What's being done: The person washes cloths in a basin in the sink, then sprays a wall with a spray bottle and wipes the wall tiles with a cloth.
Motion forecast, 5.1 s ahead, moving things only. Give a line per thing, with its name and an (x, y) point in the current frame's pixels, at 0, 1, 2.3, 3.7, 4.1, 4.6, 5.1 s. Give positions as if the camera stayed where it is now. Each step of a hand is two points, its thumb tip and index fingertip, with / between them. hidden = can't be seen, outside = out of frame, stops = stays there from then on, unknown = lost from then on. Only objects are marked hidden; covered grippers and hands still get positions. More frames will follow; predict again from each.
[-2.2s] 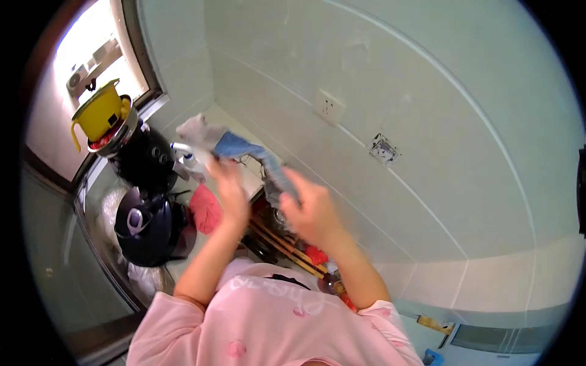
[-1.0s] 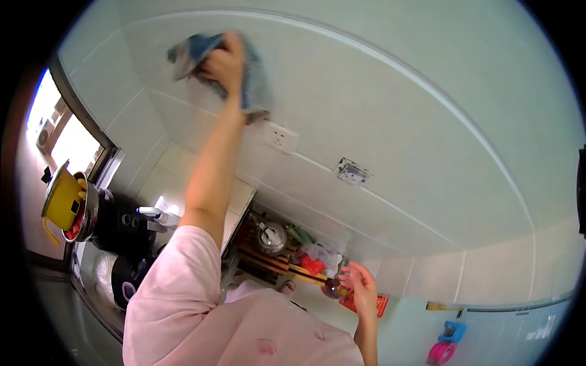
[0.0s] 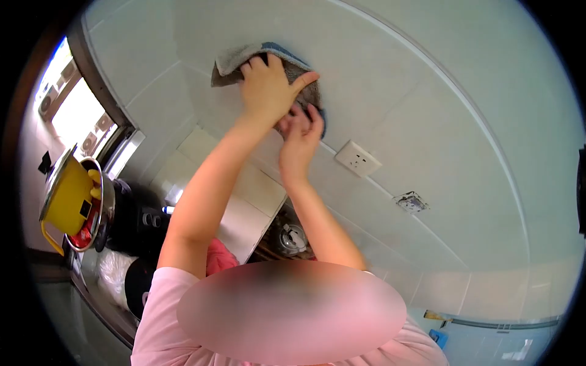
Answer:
blue and gray checkered cloth: (279, 73) (287, 147) (249, 180) (245, 213) (238, 223) stops
left hand: (312, 78)/(269, 62) (288, 147)/(269, 138) (237, 167)/(248, 161) (236, 202)/(248, 188) (228, 210)/(241, 195) (228, 212)/(239, 197) (225, 212)/(235, 196)
right hand: (302, 121)/(309, 110) (298, 160)/(297, 145) (303, 145)/(297, 112) (308, 140)/(304, 107) (312, 122)/(303, 94) (309, 125)/(299, 105) (309, 118)/(300, 100)

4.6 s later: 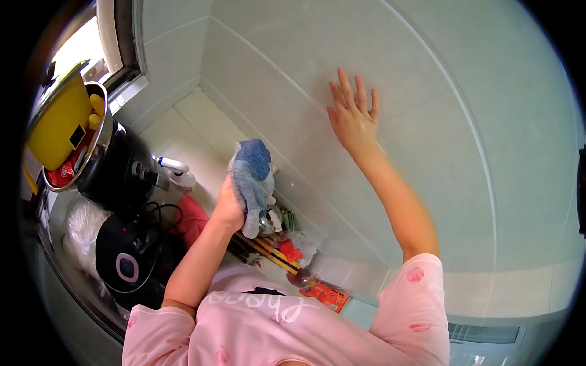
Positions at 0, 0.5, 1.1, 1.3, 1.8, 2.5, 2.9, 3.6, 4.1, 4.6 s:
blue and gray checkered cloth: (252, 181) (251, 182) (252, 180) (252, 179) (253, 179) (261, 174) (297, 105) (318, 198) (373, 330) outside
small clear adhesive scrap: hidden hidden hidden hidden (344, 64) (346, 63) (356, 69) (382, 205) (395, 339) hidden
left hand: (248, 165)/(259, 154) (245, 165)/(255, 152) (248, 165)/(257, 152) (248, 163)/(257, 151) (246, 164)/(256, 151) (250, 151)/(272, 148) (290, 78)/(310, 82) (307, 169)/(329, 168) (382, 315)/(384, 317) outside
right hand: (337, 105)/(335, 85) (338, 99)/(337, 80) (339, 100)/(332, 83) (341, 91)/(336, 80) (338, 74)/(337, 72) (336, 74)/(335, 71) (340, 75)/(340, 72) (370, 199)/(372, 198) (392, 340)/(392, 339) outside

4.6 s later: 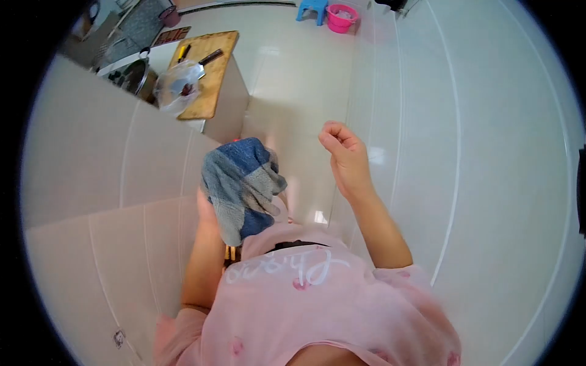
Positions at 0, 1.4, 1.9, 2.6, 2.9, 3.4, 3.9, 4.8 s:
blue and gray checkered cloth: (243, 188) outside outside outside outside outside outside (391, 119)
left hand: (230, 142)/(256, 132) outside outside outside outside outside outside (420, 133)/(419, 139)
right hand: (349, 110)/(350, 109) outside outside outside outside outside outside (366, 98)/(362, 107)

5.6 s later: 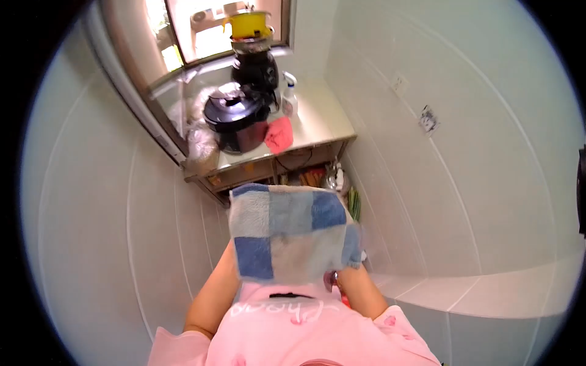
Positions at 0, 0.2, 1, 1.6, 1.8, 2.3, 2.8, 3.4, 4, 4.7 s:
blue and gray checkered cloth: (291, 232) (297, 201) (353, 152) (365, 116) (345, 84) (337, 62) (332, 48) (349, 68) (372, 8) (380, 8)
left hand: (260, 203)/(270, 195) (274, 181)/(284, 171) (307, 132)/(310, 133) (346, 117)/(343, 95) (336, 86)/(325, 67) (334, 51)/(327, 39) (320, 34)/(327, 32) (333, 55)/(335, 51) (365, 5)/outside (372, 5)/(358, 1)
right hand: (330, 219)/(330, 214) (321, 197)/(325, 193) (364, 149)/(369, 145) (344, 113)/(350, 107) (338, 74)/(344, 72) (358, 75)/(356, 76) (361, 62)/(359, 57) (380, 81)/(383, 82) (370, 2)/outside (382, 24)/(389, 18)

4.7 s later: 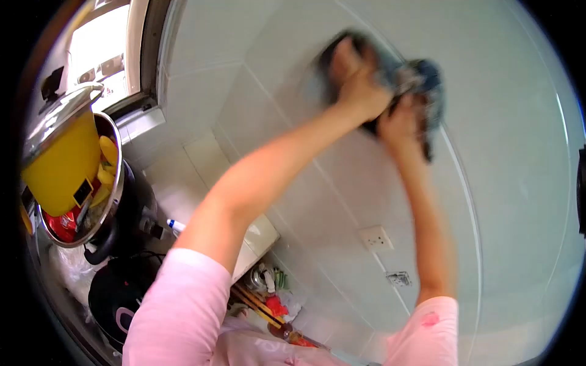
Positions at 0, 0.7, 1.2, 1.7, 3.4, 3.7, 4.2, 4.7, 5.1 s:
blue and gray checkered cloth: (394, 81) (273, 161) outside outside (234, 59) (212, 94) (190, 140) (194, 131) (198, 123)
left hand: (388, 76)/(354, 45) (262, 151)/(260, 151) unknown
right hand: (375, 111)/(392, 100) (258, 182)/(264, 171) outside outside (204, 52)/(212, 56) (188, 102)/(199, 100) (187, 159)/(193, 149) unknown

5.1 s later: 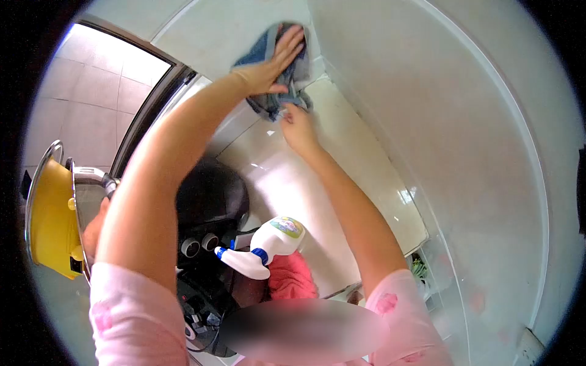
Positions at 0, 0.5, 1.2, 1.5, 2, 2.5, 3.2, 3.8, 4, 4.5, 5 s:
blue and gray checkered cloth: (277, 71) (268, 86) (297, 14) (307, 83) (227, 0) (276, 101) (259, 111) (275, 104) (243, 139) (300, 227) hidden
white spray bottle with blue nozzle: (270, 244) (270, 244) (360, 236) (352, 252) (333, 312) (359, 268) (341, 285) (373, 306) (381, 332) outside outside
left hand: (287, 91)/(302, 45) (268, 86)/(276, 76) (308, 23)/outside (303, 94)/(310, 82) outside (272, 109)/(284, 89) (261, 123)/(265, 97) (290, 118)/(295, 101) (284, 136)/(278, 122) (283, 202)/(286, 208) unknown
right hand: (281, 120)/(284, 102) (266, 279)/(250, 235) (334, 246)/(364, 204) (332, 268)/(347, 237) (306, 347)/(324, 332) (334, 288)/(350, 258) (318, 293)/(322, 272) (356, 312)/(370, 291) (366, 349)/(381, 333) outside outside

